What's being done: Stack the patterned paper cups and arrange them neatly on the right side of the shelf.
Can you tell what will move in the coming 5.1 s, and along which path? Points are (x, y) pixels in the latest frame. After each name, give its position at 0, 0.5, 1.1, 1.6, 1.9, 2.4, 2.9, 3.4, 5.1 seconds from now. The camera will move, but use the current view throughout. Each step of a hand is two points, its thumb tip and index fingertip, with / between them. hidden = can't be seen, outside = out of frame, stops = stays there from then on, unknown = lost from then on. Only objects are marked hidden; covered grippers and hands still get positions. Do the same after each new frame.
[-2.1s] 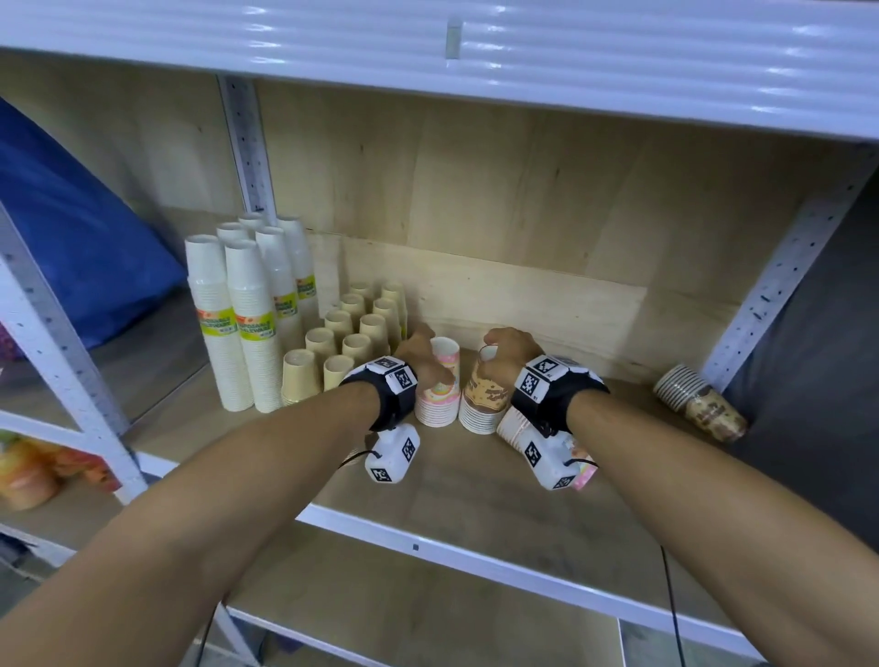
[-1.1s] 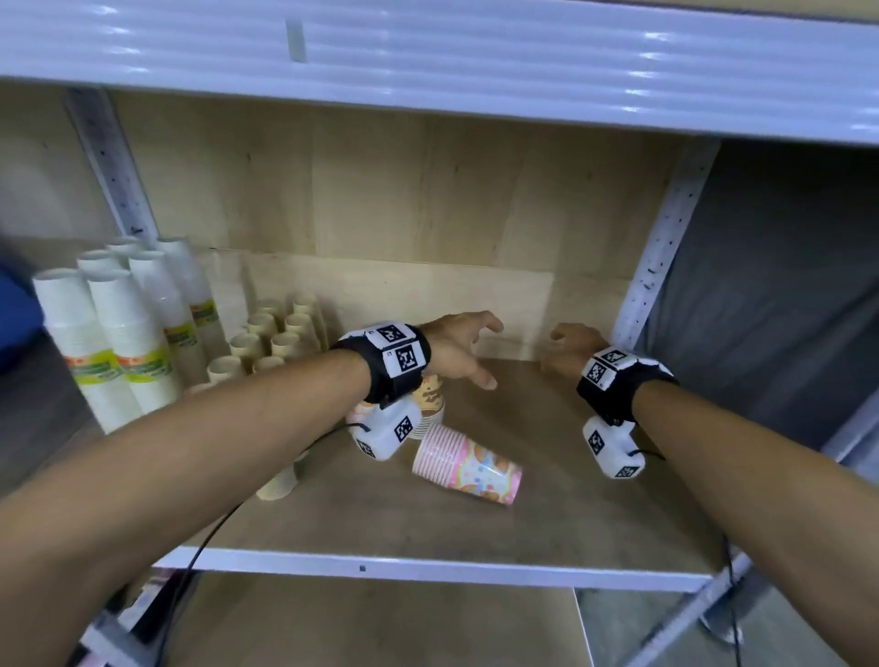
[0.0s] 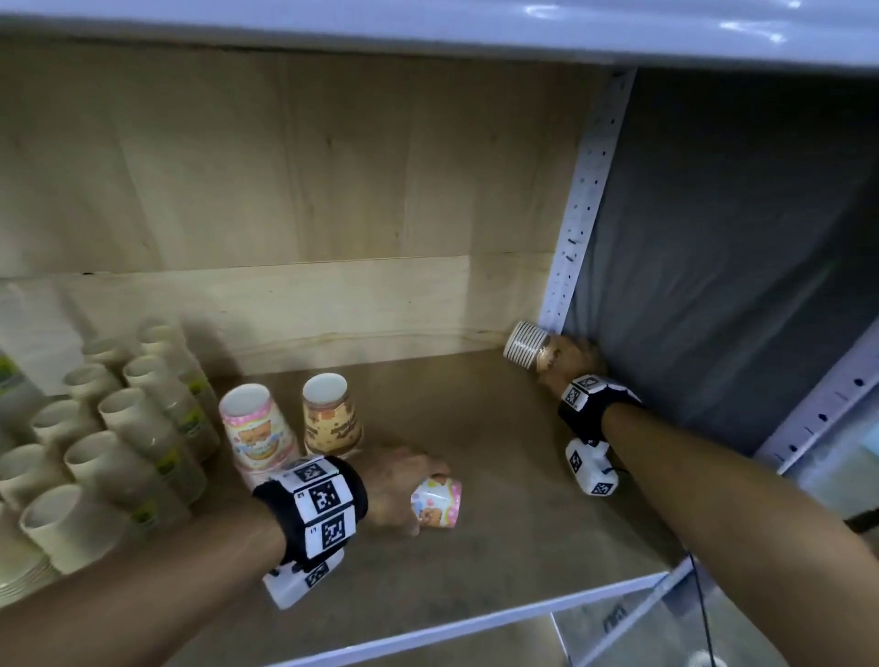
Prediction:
pink patterned cup stack: (258, 433) (258, 433) (258, 433) (258, 433) (258, 433) (258, 433) (258, 433) (258, 433) (220, 480)
brown patterned cup stack: (331, 415) (331, 415) (331, 415) (331, 415) (331, 415) (331, 415) (331, 415) (331, 415) (310, 450)
pink patterned cup stack: (423, 502) (419, 502) (419, 425) (421, 331) (430, 335) (441, 345) (442, 344) (442, 339) (403, 365)
brown patterned cup stack: (536, 349) (529, 359) (522, 359) (489, 336) (478, 341) (477, 349) (476, 348) (477, 340) (476, 323)
left hand: (420, 527)/(446, 466) (427, 530)/(446, 466) (451, 414)/(450, 360) (439, 321)/(417, 282) (435, 328)/(414, 297) (440, 339)/(424, 302) (443, 322)/(430, 310) (446, 323)/(429, 305) (262, 413)/(262, 383)
right hand: (536, 365)/(546, 348) (542, 378)/(555, 346) (517, 340)/(534, 330) (488, 326)/(493, 299) (474, 331)/(472, 306) (473, 336)/(467, 317) (466, 322)/(477, 312) (470, 313)/(468, 315) (325, 410)/(303, 380)

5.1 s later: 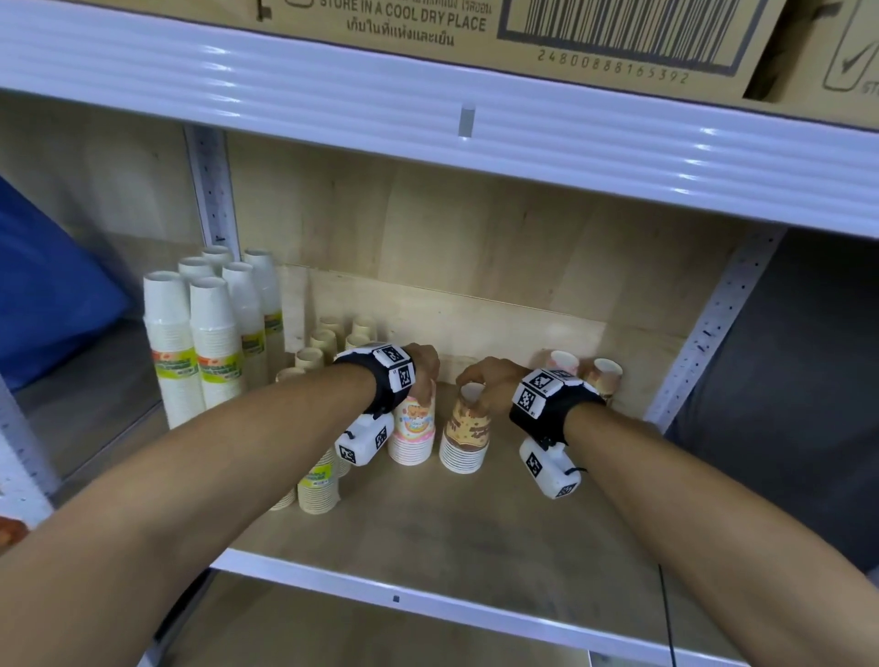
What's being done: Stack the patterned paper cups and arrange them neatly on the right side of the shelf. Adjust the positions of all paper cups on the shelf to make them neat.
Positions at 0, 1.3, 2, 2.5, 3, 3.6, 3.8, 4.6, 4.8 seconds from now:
pink patterned cup stack: (413, 426) (536, 416) (565, 416) (569, 420) (574, 420) (557, 415) stops
brown patterned cup stack: (466, 430) (617, 430) (622, 421) (622, 421) (629, 420) (611, 429) stops
tan cup pack with label: hidden hidden (281, 438) (281, 438) (281, 438) (281, 438) (281, 438) (264, 464) (264, 463)
tan cup pack with label: (319, 481) (319, 481) (319, 481) (319, 481) (319, 481) (319, 481) (319, 481) (302, 475) (301, 475)
left hand: (428, 396)/(428, 376) (554, 391)/(554, 360) (583, 399)/(572, 378) (591, 400)/(577, 385) (589, 395)/(578, 383) (503, 327)/(495, 310) (430, 324)/(426, 308) (274, 411)/(285, 386) (276, 418)/(286, 397)
right hand: (475, 408)/(460, 381) (610, 402)/(610, 380) (615, 397)/(619, 390) (606, 395)/(610, 385) (607, 397)/(606, 374) (523, 339)/(534, 322) (461, 328)/(472, 317) (300, 414)/(304, 398) (295, 424)/(299, 405)

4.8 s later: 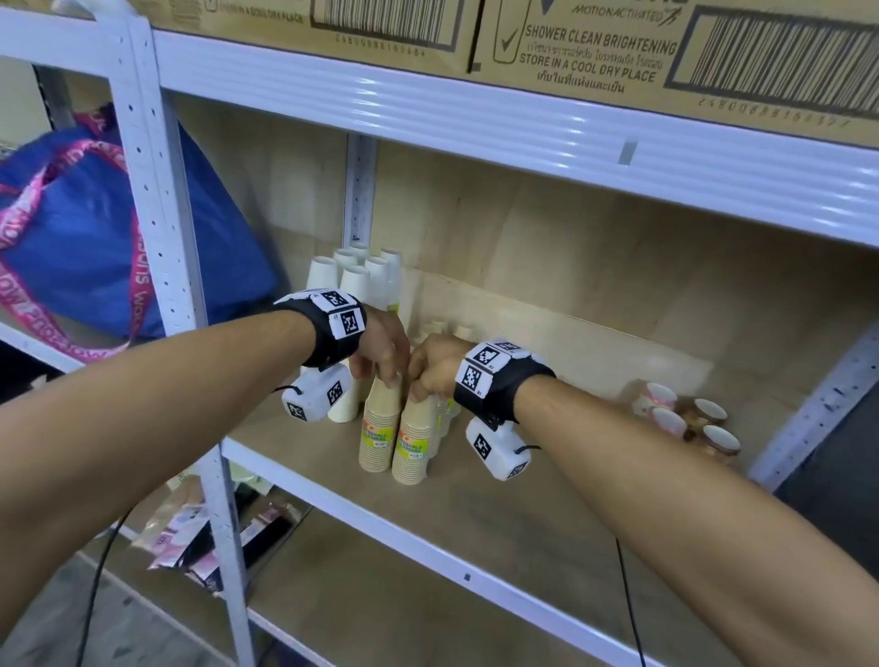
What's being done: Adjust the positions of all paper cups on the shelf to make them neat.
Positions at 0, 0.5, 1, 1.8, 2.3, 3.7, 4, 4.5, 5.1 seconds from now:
tan cup pack with label: (379, 424) (380, 425) (420, 425) (537, 358) (542, 354) (537, 344) stops
tan cup pack with label: (413, 436) (414, 438) (462, 436) (575, 387) (566, 373) (564, 356) stops
tan cup pack with label: (412, 379) (412, 379) (412, 379) (412, 379) (412, 379) (412, 379) (412, 379) (412, 379) (396, 404)
tan cup pack with label: (440, 398) (440, 398) (440, 398) (440, 398) (440, 398) (440, 398) (440, 398) (440, 398) (427, 414)
left hand: (394, 388)/(400, 374) (389, 392)/(402, 379) (429, 379)/(441, 373) (543, 341)/(544, 331) (547, 339)/(546, 329) (530, 314)/(526, 303) (488, 307)/(487, 295) (422, 335)/(431, 327) (408, 372)/(414, 357)
right hand: (409, 396)/(412, 382) (416, 403)/(416, 384) (467, 396)/(461, 387) (584, 365)/(586, 356) (578, 359)/(578, 356) (542, 323)/(544, 307) (492, 318)/(496, 303) (436, 347)/(438, 337) (429, 383)/(432, 374)

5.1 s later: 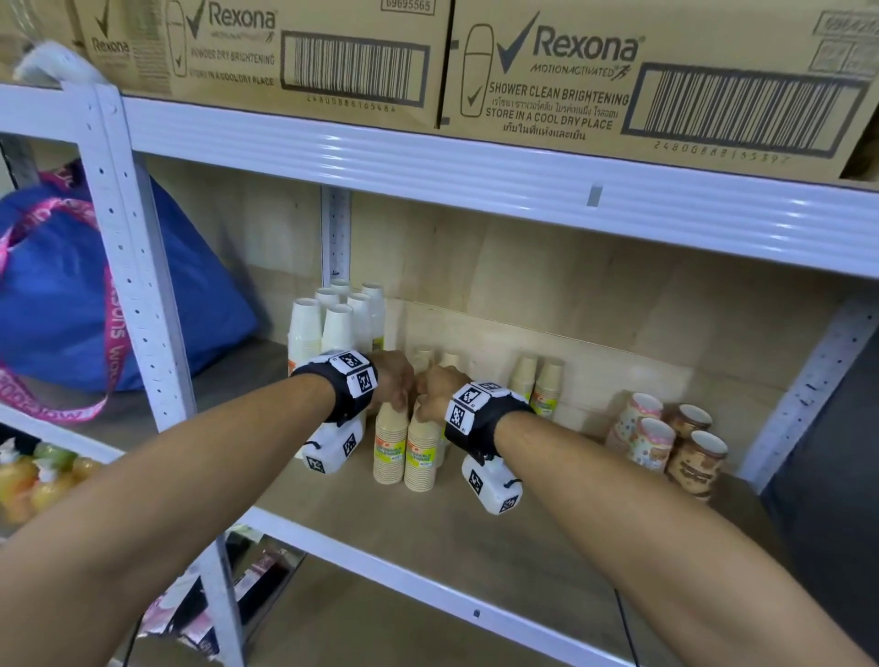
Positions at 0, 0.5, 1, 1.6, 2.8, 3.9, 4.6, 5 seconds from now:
tan cup pack with label: (390, 441) (395, 445) (461, 434) (516, 399) (525, 391) (521, 381) stops
tan cup pack with label: (422, 448) (427, 451) (494, 443) (572, 421) (573, 404) hidden (571, 374) (571, 374)
left hand: (399, 407)/(404, 391) (404, 415)/(415, 397) (469, 400)/(476, 387) (522, 377)/(527, 364) (532, 377)/(530, 367) (437, 350)/(441, 334) (414, 390)/(420, 379) (429, 391)/(438, 378)
right hand: (422, 417)/(424, 407) (429, 419)/(430, 407) (496, 412)/(498, 393) (583, 388)/(581, 384) (579, 373)/(580, 368) (460, 372)/(462, 357) (429, 398)/(433, 382) (449, 401)/(459, 384)

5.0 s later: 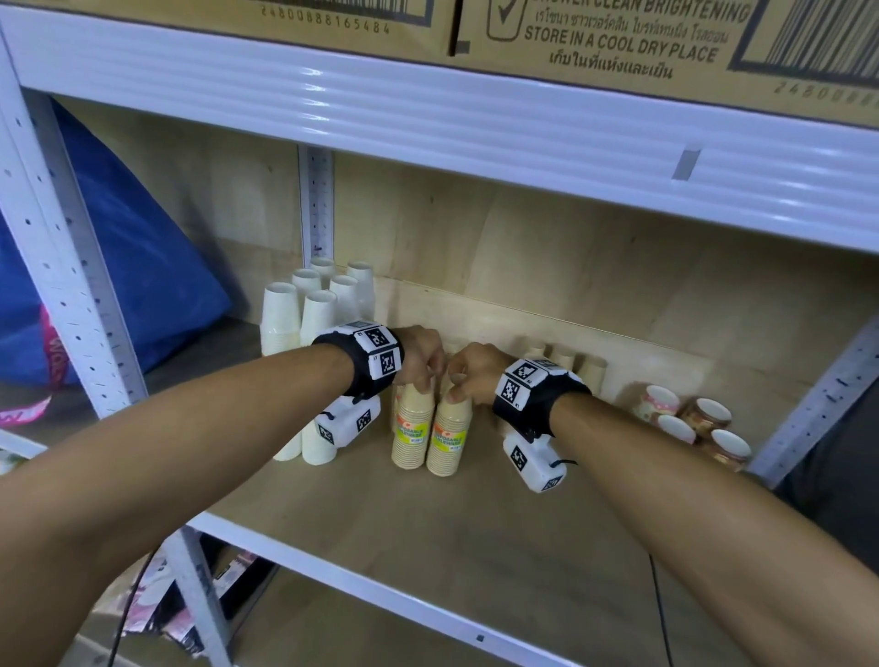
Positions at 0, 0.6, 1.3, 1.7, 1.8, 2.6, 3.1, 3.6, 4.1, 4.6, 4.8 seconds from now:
tan cup pack with label: (412, 425) (509, 423) (568, 398) (570, 396) (571, 395) (558, 376) stops
tan cup pack with label: (449, 432) (546, 439) (601, 411) (604, 402) (605, 401) (587, 384) stops
tan cup pack with label: (428, 377) (428, 377) (428, 377) (428, 377) (428, 377) (428, 377) (428, 377) (406, 384) (409, 385) (470, 397) (503, 405)
tan cup pack with label: (461, 403) (461, 403) (461, 403) (461, 403) (461, 403) (461, 403) (461, 403) (436, 400) (441, 399) (499, 413) (531, 423)
left hand: (426, 389)/(435, 373) (516, 389)/(522, 374) (566, 373)/(567, 368) (571, 376)/(572, 368) (572, 376)/(577, 369) (497, 317)/(502, 294) (428, 351)/(433, 325) (422, 370)/(420, 355) (421, 364)/(426, 351) (480, 368)/(485, 350) (512, 374)/(516, 357)
right hand: (448, 401)/(460, 382) (540, 406)/(547, 396) (592, 394)/(592, 383) (589, 388)/(584, 375) (590, 389)/(585, 376) (521, 347)/(524, 322) (445, 359)/(457, 339) (429, 371)/(435, 357) (446, 370)/(446, 358) (504, 378)/(508, 361) (537, 379)/(540, 369)

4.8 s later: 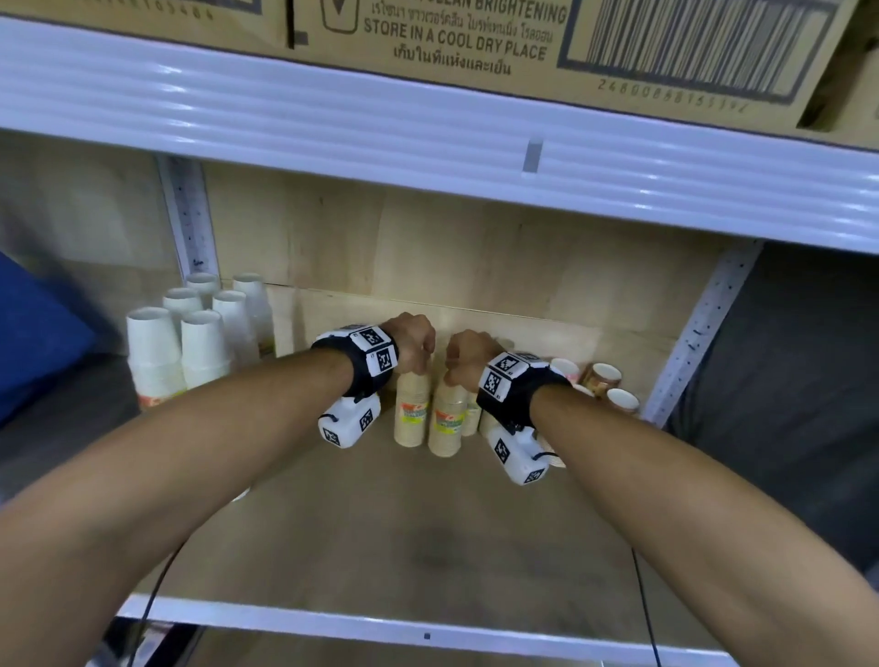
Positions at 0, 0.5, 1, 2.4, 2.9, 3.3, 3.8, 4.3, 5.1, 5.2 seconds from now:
tan cup pack with label: (412, 406) (443, 412) (442, 415) (441, 435) stops
tan cup pack with label: (448, 415) (479, 420) (476, 418) (464, 438) (464, 438) (464, 438) (464, 438) hidden hidden hidden
tan cup pack with label: (326, 349) (326, 349) (326, 349) (329, 389) (329, 393) (330, 401) (379, 431) (459, 447) (479, 442) (480, 443)
tan cup pack with label: (362, 345) (362, 345) (362, 345) (359, 387) (360, 390) (363, 403) (418, 437) (502, 452) (510, 426) (509, 426)
left hand: (426, 370)/(429, 352) (453, 377)/(455, 368) (453, 380)/(455, 374) (345, 343)/(344, 318) (333, 360)/(338, 343) (338, 357)/(344, 341) (394, 390)/(397, 369) (472, 413)/(467, 400) (496, 410)/(487, 399) (496, 410)/(488, 399)
right hand: (451, 371)/(453, 361) (482, 379)/(484, 374) (477, 381)/(477, 382) (357, 350)/(365, 330) (356, 359)/(356, 342) (363, 372)/(366, 357) (417, 392)/(424, 373) (502, 407)/(503, 390) (511, 388)/(514, 381) (506, 387)/(509, 382)

